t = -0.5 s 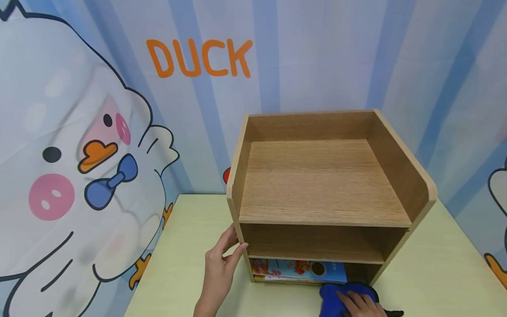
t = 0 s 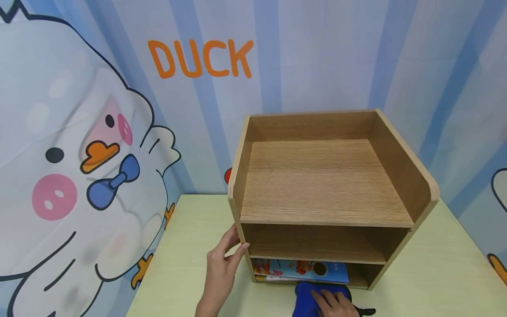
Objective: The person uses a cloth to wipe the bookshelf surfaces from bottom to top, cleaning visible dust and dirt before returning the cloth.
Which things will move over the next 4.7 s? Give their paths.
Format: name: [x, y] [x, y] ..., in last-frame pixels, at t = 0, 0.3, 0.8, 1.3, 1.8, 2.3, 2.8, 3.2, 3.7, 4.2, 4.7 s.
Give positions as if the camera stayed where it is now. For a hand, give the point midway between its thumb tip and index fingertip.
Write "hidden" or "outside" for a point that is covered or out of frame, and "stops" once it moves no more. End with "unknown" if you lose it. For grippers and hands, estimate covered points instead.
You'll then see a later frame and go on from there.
blue cloth with black trim: [322, 300] [313, 299] [304, 298] [290, 299] [273, 298] [266, 297] [260, 296] [253, 293] [251, 286] [257, 281] [267, 279]
right hand: [309, 291] [301, 288] [293, 285] [281, 281] [266, 283] [261, 285] [258, 284] [252, 279] [251, 270] [256, 263] [268, 259]

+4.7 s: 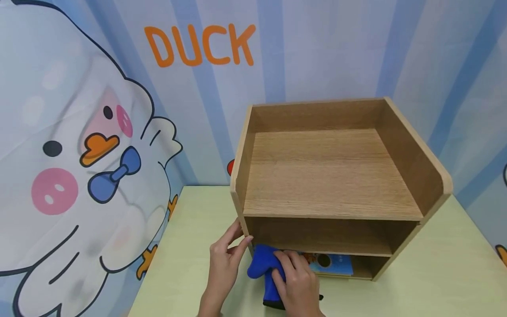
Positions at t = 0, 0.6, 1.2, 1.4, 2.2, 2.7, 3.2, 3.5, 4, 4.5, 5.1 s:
blue cloth with black trim: [271, 271] [289, 272] [309, 271] [316, 271] [344, 273] [363, 274] [383, 274] [387, 285] [388, 296] [389, 296] [387, 293]
right hand: [271, 252] [288, 252] [307, 253] [313, 254] [343, 255] [366, 256] [387, 257] [385, 267] [375, 280] [375, 281] [383, 274]

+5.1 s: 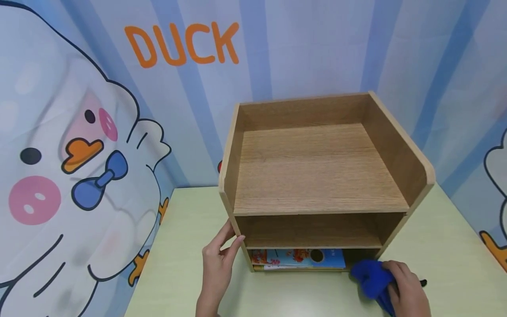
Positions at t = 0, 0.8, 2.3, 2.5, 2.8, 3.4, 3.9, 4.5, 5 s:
blue cloth with black trim: [379, 284] [401, 263] hidden hidden [408, 256] [380, 248] [372, 248] [370, 248] [362, 248]
right hand: [375, 266] [400, 246] unknown

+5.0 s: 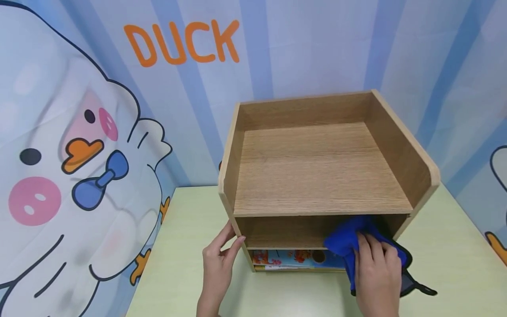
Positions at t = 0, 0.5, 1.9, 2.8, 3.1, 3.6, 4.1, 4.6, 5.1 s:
blue cloth with black trim: [364, 249] [347, 248] [339, 245] [334, 245] [325, 243] [312, 244] [299, 244] [287, 243] [277, 242]
right hand: [347, 234] [332, 234] [327, 232] [321, 233] [310, 234] [295, 234] [283, 236] [276, 238] [265, 237]

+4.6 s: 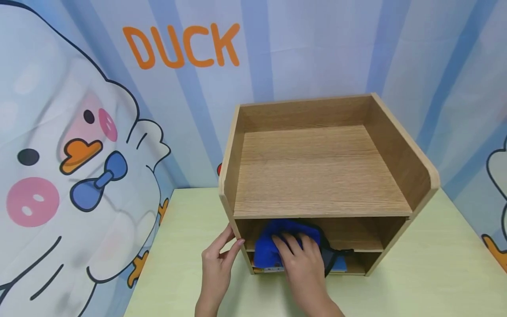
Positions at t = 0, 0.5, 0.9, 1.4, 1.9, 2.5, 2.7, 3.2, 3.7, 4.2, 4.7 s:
blue cloth with black trim: [287, 244] [276, 243] [275, 244] [272, 244] [267, 242] [263, 243] [261, 241] [258, 242] [273, 245] [315, 248] [356, 252]
right hand: [275, 239] [264, 238] [262, 237] [260, 236] [256, 236] [257, 229] [256, 226] [256, 222] [269, 231] [303, 238] [342, 238]

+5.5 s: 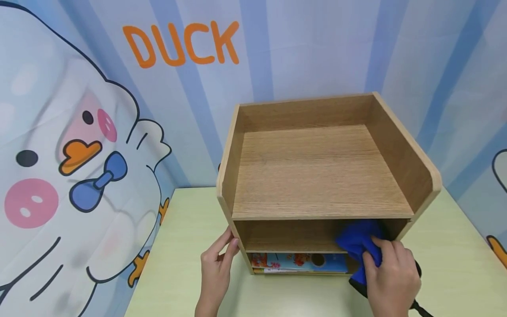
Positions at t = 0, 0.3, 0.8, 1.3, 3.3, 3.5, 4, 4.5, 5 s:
blue cloth with black trim: [370, 251] [373, 250] [381, 246] [391, 246] [430, 251] [413, 241] [390, 236] [353, 235] [319, 234]
right hand: [360, 239] [363, 237] [371, 232] [382, 229] [436, 250] [406, 233] [378, 226] [342, 228] [308, 229]

